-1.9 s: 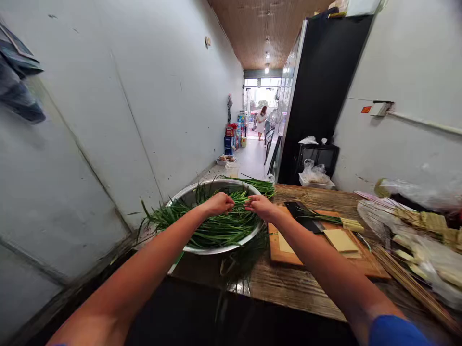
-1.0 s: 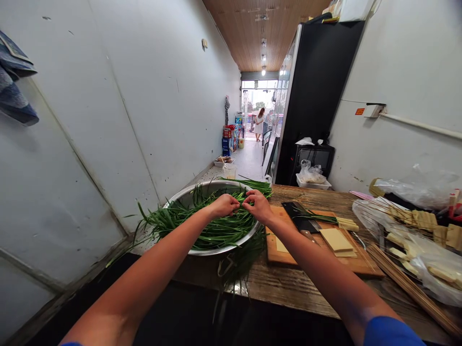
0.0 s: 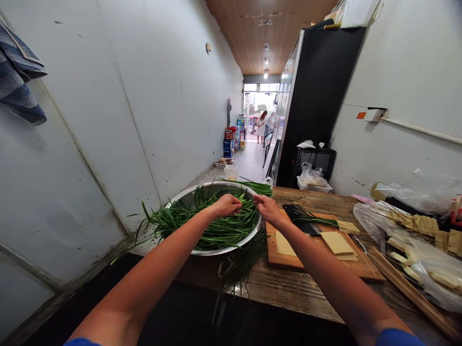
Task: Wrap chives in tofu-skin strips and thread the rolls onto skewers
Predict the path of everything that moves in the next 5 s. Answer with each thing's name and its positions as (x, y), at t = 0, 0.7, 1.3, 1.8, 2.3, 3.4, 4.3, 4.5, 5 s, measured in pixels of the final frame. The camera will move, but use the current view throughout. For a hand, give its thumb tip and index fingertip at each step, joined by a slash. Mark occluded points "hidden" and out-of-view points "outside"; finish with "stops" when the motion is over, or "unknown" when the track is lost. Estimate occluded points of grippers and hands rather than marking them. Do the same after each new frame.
small bunch of chives: (243, 203) (247, 205) (249, 204) (250, 204) (252, 205) (253, 207) (260, 204) (267, 205) (301, 204)
left hand: (246, 208)/(242, 213) (249, 207)/(247, 212) (250, 207)/(248, 212) (252, 206)/(252, 212) (254, 207)/(252, 210) (257, 210)/(251, 216) (259, 209)/(258, 212) (267, 209)/(266, 213) (300, 206)/(300, 209)

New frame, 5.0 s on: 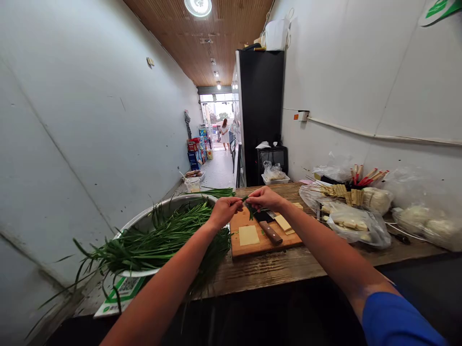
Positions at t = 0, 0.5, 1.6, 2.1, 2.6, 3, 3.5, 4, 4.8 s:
small bunch of chives: (244, 201) (248, 211) (252, 236) (255, 236) (254, 238) (253, 238) (252, 237) (239, 237) (219, 237)
left hand: (243, 202)/(246, 205) (247, 212)/(248, 212) (252, 237)/(253, 240) (251, 237)/(253, 242) (252, 239)/(252, 242) (252, 242)/(252, 243) (251, 237)/(252, 242) (248, 237)/(250, 239) (247, 238)/(247, 237)
right hand: (246, 202)/(249, 205) (250, 213)/(249, 209) (256, 239)/(257, 239) (261, 233)/(259, 234) (259, 241)/(260, 241) (257, 240)/(259, 242) (257, 238)/(259, 241) (257, 237)/(256, 239) (257, 237)/(256, 239)

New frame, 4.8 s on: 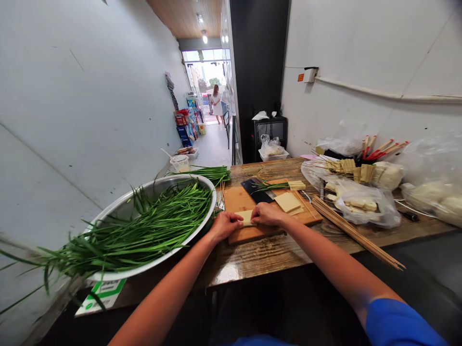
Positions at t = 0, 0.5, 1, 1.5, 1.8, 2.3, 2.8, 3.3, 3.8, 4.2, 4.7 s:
right hand: (254, 222)/(253, 224) (252, 220)/(253, 222) (248, 228)/(248, 227) (246, 225)/(249, 228) (249, 225)/(250, 227) (249, 224)/(252, 227) (250, 223)/(254, 227) (251, 226)/(249, 224) (247, 224)/(248, 225) (249, 226)/(245, 222) (247, 232)/(243, 219)

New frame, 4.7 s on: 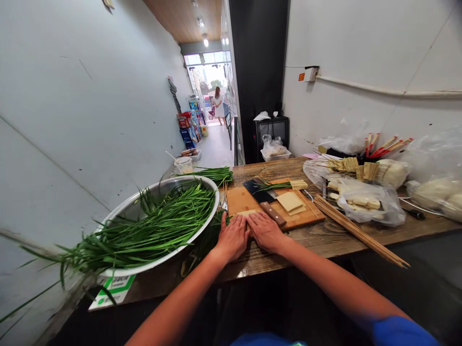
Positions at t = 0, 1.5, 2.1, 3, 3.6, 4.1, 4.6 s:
skewer of tofu-chive rolls: (299, 185) (299, 185) (299, 185) (298, 182) (281, 180) (268, 226) (254, 225)
left hand: (248, 230)/(248, 219) (244, 224)/(245, 213) (238, 222)/(244, 214) (240, 214)/(244, 214) (240, 212)/(242, 217) stops
right hand: (250, 230)/(246, 218) (248, 221)/(245, 209) (254, 219)/(247, 211) (306, 202)/(307, 204) (304, 200)/(300, 199) (285, 260)/(280, 262) (265, 255)/(262, 258)

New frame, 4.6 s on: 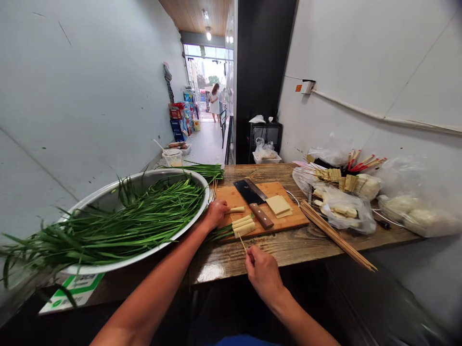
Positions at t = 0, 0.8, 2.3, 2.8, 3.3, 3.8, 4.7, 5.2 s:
skewer of tofu-chive rolls: (243, 226) (240, 224) (237, 224) (236, 226) (237, 226) (237, 223) (237, 216) (239, 214)
right hand: (251, 256)/(247, 260) (246, 254)/(242, 258) (242, 256)/(236, 255) (230, 250)/(229, 245) (229, 251)/(229, 245) (230, 248)/(229, 244) (228, 238)/(229, 231) (228, 240)/(229, 232)

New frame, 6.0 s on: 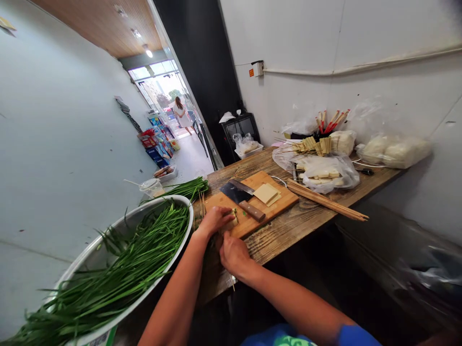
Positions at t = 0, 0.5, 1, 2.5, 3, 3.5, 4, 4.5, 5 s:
tofu-skin sheet: (232, 210) (231, 211) (227, 210) (225, 216) (225, 216) (225, 216) (227, 213) stops
bare bamboo skewer: hidden hidden hidden (356, 215) (327, 227) (294, 243) (280, 246) (267, 244) (263, 254)
left hand: (232, 216)/(233, 211) (232, 222)/(232, 211) (232, 221)/(231, 211) (342, 219)/(341, 204) (344, 221)/(340, 203) (231, 223)/(235, 216) stops
right hand: (225, 250)/(225, 240) (229, 243)/(230, 239) (317, 191)/(316, 193) (363, 216)/(357, 218) unknown

